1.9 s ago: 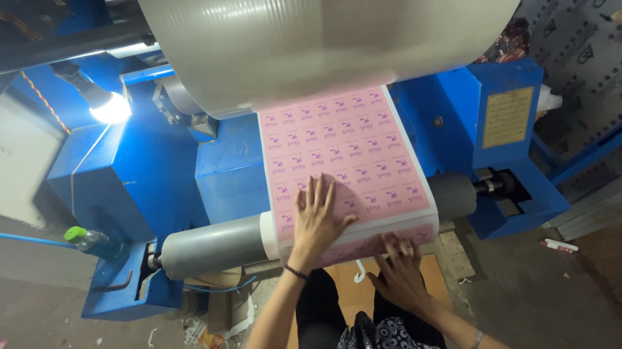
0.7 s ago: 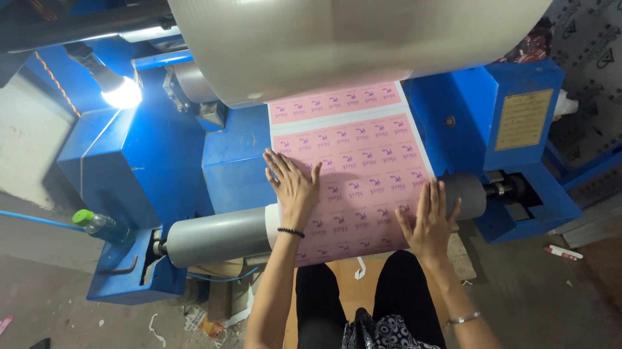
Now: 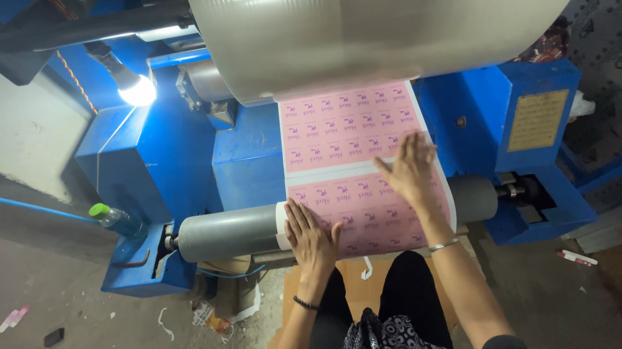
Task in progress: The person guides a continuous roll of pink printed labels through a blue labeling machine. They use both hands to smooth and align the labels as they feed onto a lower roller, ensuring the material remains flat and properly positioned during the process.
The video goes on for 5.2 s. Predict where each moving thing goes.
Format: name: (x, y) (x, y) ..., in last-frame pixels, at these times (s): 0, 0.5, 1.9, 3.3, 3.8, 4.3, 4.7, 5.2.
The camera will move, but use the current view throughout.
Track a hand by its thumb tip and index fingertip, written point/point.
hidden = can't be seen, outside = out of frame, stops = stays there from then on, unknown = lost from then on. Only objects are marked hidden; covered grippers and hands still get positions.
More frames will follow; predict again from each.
left hand: (340, 222)/(297, 205) (332, 186)/(288, 172) (333, 195)/(295, 176) (369, 262)/(351, 232) (349, 237)/(330, 210) (347, 245)/(334, 214) (360, 184)/(329, 157) (361, 204)/(330, 181)
right hand: (372, 159)/(407, 134) (356, 241)/(375, 208) (369, 211)/(400, 179) (360, 206)/(384, 176) (398, 224)/(405, 208) (362, 181)/(385, 152) (371, 231)/(389, 201) (402, 250)/(415, 229)

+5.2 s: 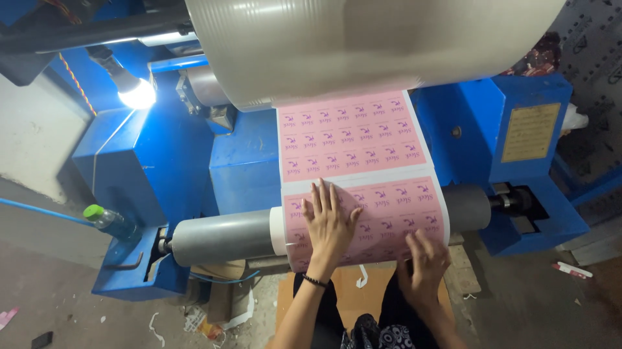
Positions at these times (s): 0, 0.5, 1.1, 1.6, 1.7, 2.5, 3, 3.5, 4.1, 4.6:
left hand: (359, 208)/(328, 184) (363, 262)/(339, 231) (347, 201)/(323, 178) (349, 192)/(323, 171) (351, 199)/(325, 177) (352, 262)/(338, 247) (353, 181)/(332, 161) (357, 225)/(332, 200) (373, 290)/(355, 267) (359, 171)/(333, 151)
right hand: (399, 255)/(412, 234) (380, 173)/(401, 148) (387, 244)/(402, 220) (393, 279)/(401, 261) (395, 261)/(404, 242) (363, 208)/(374, 182) (373, 254)/(383, 231) (390, 220)/(405, 199) (377, 202)/(387, 179) (387, 255)/(400, 233)

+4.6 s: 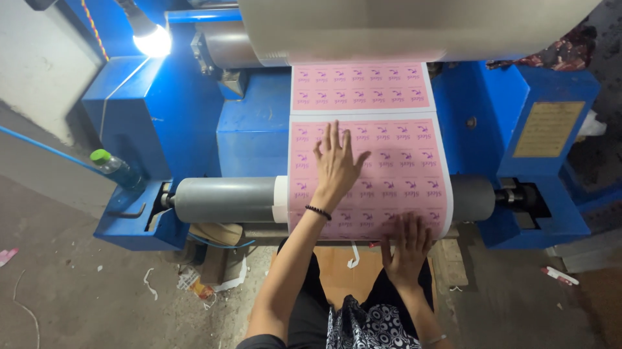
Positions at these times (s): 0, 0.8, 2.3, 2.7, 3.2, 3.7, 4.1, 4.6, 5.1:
left hand: (369, 152)/(345, 128) (365, 230)/(349, 201) (362, 235)/(348, 207) (360, 272)/(352, 251) (346, 159)/(319, 133) (346, 171)/(320, 148) (349, 216)/(320, 187) (325, 196)/(292, 172) (345, 142)/(307, 122)
right hand: (385, 238)/(401, 218) (356, 162)/(370, 138) (398, 151)/(423, 131) (373, 167)/(394, 142) (381, 215)/(398, 192) (403, 239)/(419, 221) (394, 147)/(433, 131) (337, 193)/(364, 160) (339, 236)/(361, 209)

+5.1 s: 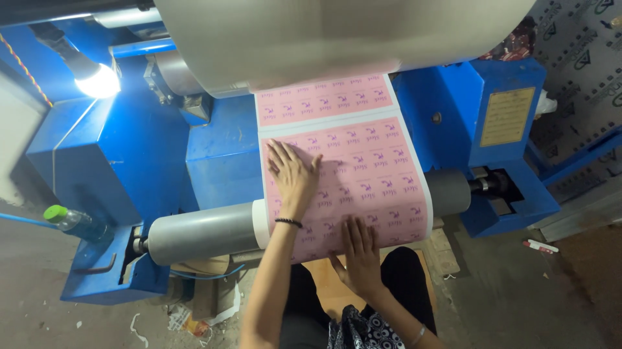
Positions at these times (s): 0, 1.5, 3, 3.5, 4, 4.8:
left hand: (320, 157)/(278, 142) (305, 212)/(268, 195) (353, 277)/(322, 253) (314, 183)/(276, 166) (360, 209)/(323, 184) (351, 268)/(321, 243)
right hand: (329, 253)/(346, 223) (336, 220)/(364, 181) (333, 196)/(359, 160) (346, 239)/(373, 209) (386, 256)/(408, 233) (325, 213)/(346, 174)

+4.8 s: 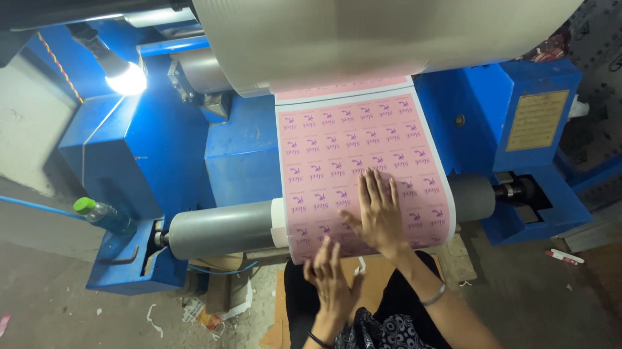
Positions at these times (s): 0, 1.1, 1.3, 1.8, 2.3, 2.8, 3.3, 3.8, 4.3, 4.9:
left hand: (365, 267)/(335, 242) (384, 226)/(350, 196) (384, 248)/(357, 216) (346, 252)/(314, 227) (350, 175)/(307, 155) (374, 222)/(339, 193) (375, 271)/(349, 241) (333, 185)/(292, 167) (367, 204)/(328, 180) (370, 265)/(336, 237)
right hand: (340, 211)/(362, 173) (399, 220)/(433, 193) (386, 177)/(418, 150) (335, 215)/(357, 179) (344, 256)/(363, 228) (405, 224)/(437, 199) (341, 181)/(368, 149) (341, 242)/(360, 211) (385, 252)/(407, 227) (345, 179)/(376, 149)

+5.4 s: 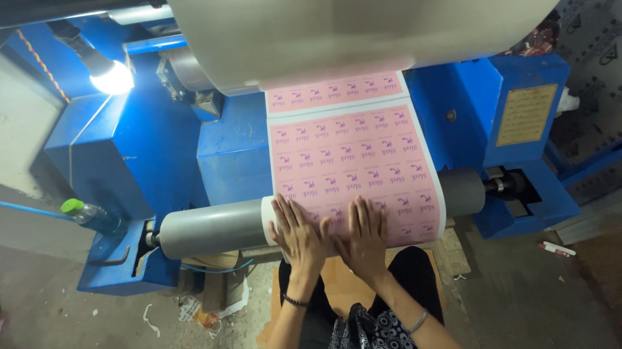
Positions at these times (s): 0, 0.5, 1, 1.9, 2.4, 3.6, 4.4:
left hand: (326, 216)/(287, 200) (380, 191)/(344, 166) (387, 256)/(357, 222) (344, 167)/(303, 149) (367, 213)/(332, 185) (329, 175)/(290, 159) (396, 266)/(375, 230)
right hand: (333, 237)/(356, 205) (377, 261)/(400, 233) (373, 163)/(401, 135) (353, 243)/(377, 213) (391, 229)/(420, 204) (370, 233)/(399, 206) (369, 172)/(403, 142)

